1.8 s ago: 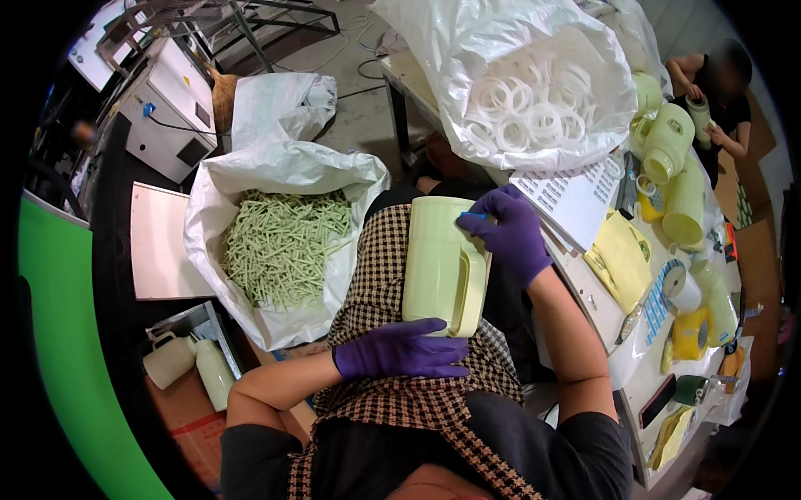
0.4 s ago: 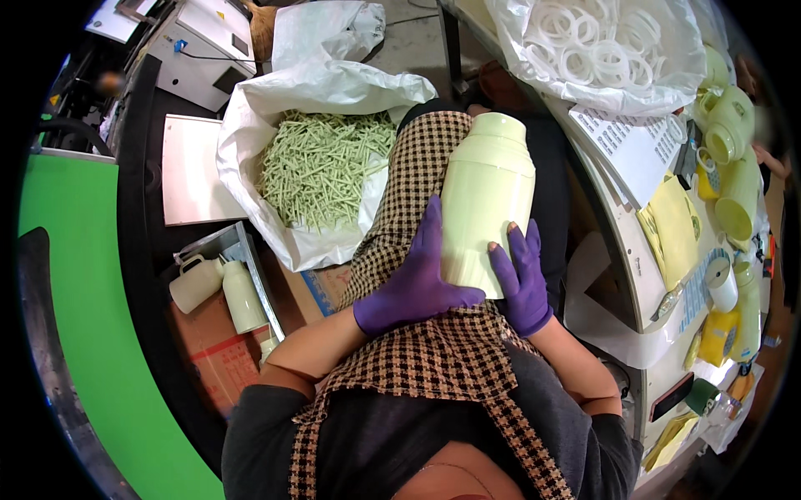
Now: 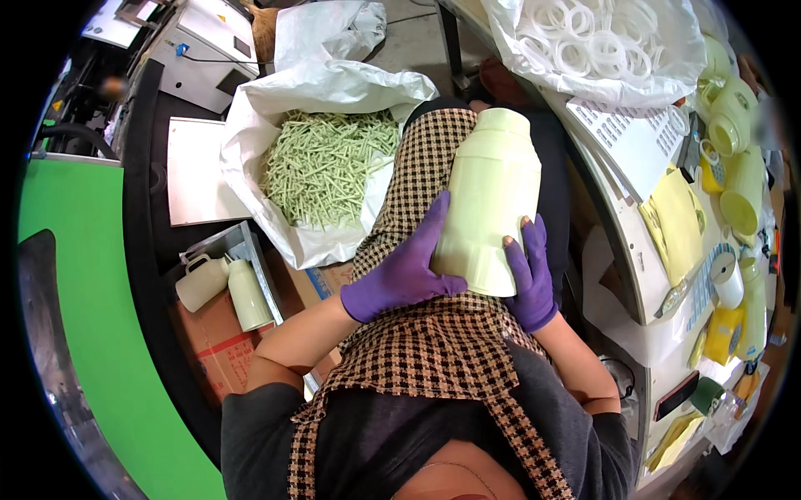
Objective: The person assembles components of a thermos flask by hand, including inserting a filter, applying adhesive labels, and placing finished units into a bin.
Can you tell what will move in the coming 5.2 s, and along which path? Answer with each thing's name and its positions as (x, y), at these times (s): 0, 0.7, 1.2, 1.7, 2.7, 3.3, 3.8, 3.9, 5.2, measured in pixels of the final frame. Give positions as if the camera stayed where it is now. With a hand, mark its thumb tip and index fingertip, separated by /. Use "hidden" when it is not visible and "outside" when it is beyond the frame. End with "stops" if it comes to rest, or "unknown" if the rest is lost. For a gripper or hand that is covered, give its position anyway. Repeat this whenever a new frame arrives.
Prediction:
pale green thermos jug: (489, 203) (486, 204) (497, 203) (495, 203) (546, 215) stops
blank yellow backing sheet: (673, 225) (673, 225) (673, 225) (577, 288) hidden hidden hidden hidden hidden
small metal knife: (673, 297) (673, 297) (673, 297) (673, 297) (663, 300) (691, 203) (709, 227) (710, 230) (721, 229)
left hand: (469, 290)/(442, 189) (462, 291)/(438, 187) (460, 283)/(440, 209) (438, 265)/(430, 202) (597, 295)/(626, 285) (645, 240)/(668, 227) (644, 231)/(656, 224) (647, 235)/(662, 228) (647, 215)/(663, 196)
right hand: (498, 263)/(502, 238) (497, 264)/(488, 243) (628, 248)/(654, 225) (600, 298)/(598, 293) (669, 305)/(665, 287) (695, 208)/(692, 202) (701, 239)/(708, 228) (700, 246)/(709, 230) (698, 260)/(716, 236)

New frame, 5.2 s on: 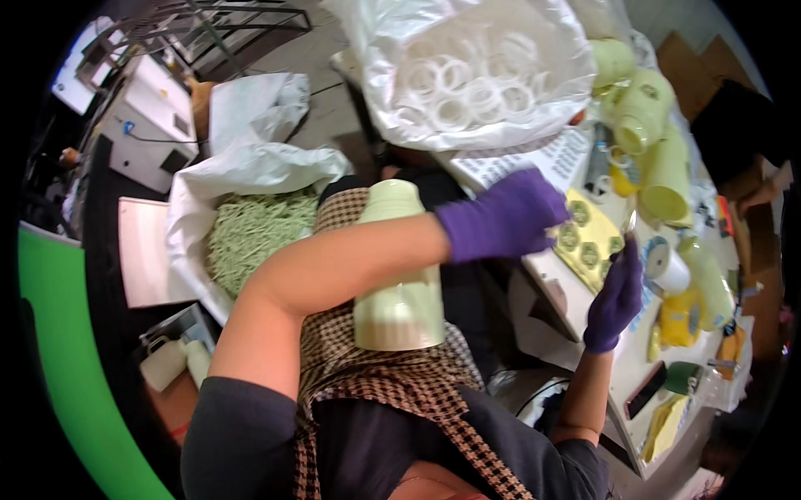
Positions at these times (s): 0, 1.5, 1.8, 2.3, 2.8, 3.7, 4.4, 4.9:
pale green thermos jug: (398, 278) (391, 277) (395, 285) (395, 285) (380, 293) (366, 295) (547, 241) hidden
small metal knife: (631, 227) (550, 249) (566, 188) (516, 231) (441, 288) (495, 273) hidden hidden
small black text label: hidden hidden hidden hidden (395, 284) (371, 283) hidden hidden
left hand: (548, 241)/(561, 218) (393, 197)/(382, 200) (497, 217)/(515, 191) (499, 213)/(510, 202) (366, 226)/(382, 197) (369, 291)/(378, 204) (387, 281)/(400, 223) (254, 376)/(255, 369)
right hand: (615, 265)/(629, 236) (543, 265)/(547, 243) (564, 194)/(567, 184) (565, 187)/(560, 172) (419, 304)/(398, 283) (486, 289)/(463, 257) (629, 254)/(622, 230) unknown

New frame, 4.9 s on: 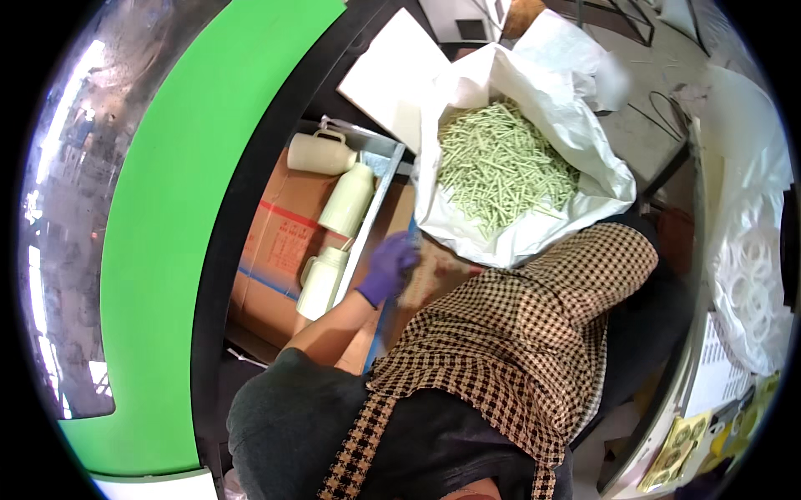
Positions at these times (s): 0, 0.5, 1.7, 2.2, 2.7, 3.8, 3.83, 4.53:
pale green thermos jug: (320, 154) (320, 154) (523, 259) (563, 244) (550, 175) (596, 244) (596, 243) (583, 231)
small metal knife: hidden hidden (518, 327) (687, 457) stops
left hand: (408, 247)/(414, 243) (345, 206)/(351, 211) (521, 320)/(543, 240) (537, 324)/(568, 295) (523, 191)/(542, 158) (568, 295)/(615, 209) (570, 297)/(618, 214) (579, 298)/(616, 238)

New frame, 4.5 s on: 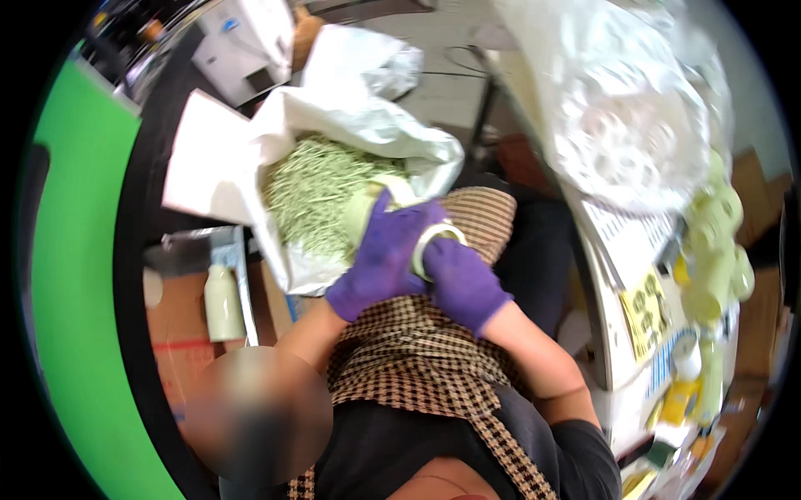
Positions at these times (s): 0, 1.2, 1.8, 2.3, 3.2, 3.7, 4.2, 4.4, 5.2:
pale green thermos jug: (398, 227) (486, 259) (491, 266) (493, 281) (503, 288) (503, 289) (503, 289) (503, 289) (492, 286)
small metal knife: (662, 306) (662, 306) (662, 306) (662, 306) (661, 308) (643, 306) (644, 290) (631, 292) (520, 301)
green flower-shaped sticker: hidden hidden hidden hidden (651, 281) (651, 281) (648, 278) (634, 279) (509, 290)
left hand: (443, 277)/(440, 209) (458, 340)/(486, 366) (465, 351)/(495, 366) (487, 265)/(490, 225) (511, 211)/(512, 220) (609, 316)/(633, 311) (600, 315)/(626, 309) (617, 307)/(628, 306) (517, 226)/(528, 196)
right hand: (431, 281)/(424, 263) (637, 364)/(642, 364) (545, 227)/(547, 231) (600, 292)/(615, 278) (654, 313)/(663, 298) (643, 308)/(646, 304) (648, 293)/(650, 281) (706, 290)/(708, 276) (511, 327)/(513, 303)

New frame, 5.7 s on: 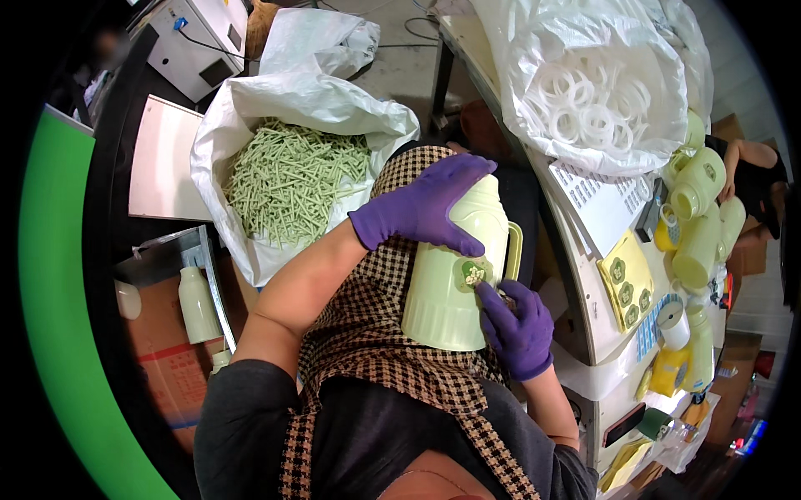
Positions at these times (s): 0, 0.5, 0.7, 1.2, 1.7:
pale green thermos jug: (458, 266) (462, 275) (453, 263) (457, 251) (459, 245)
small metal knife: (498, 295) (629, 289) (630, 302) stops
green flower-shaped sticker: (471, 274) (493, 295) hidden hidden hidden
left hand: (474, 248)/(490, 164) (511, 185)/(495, 178) (511, 169)/(491, 163) (417, 341)/(428, 335) (448, 344)/(444, 343)
right hand: (485, 311)/(482, 285) (624, 288)/(643, 268) (507, 341)/(553, 283) (474, 306)/(496, 274) (476, 309)/(496, 273)

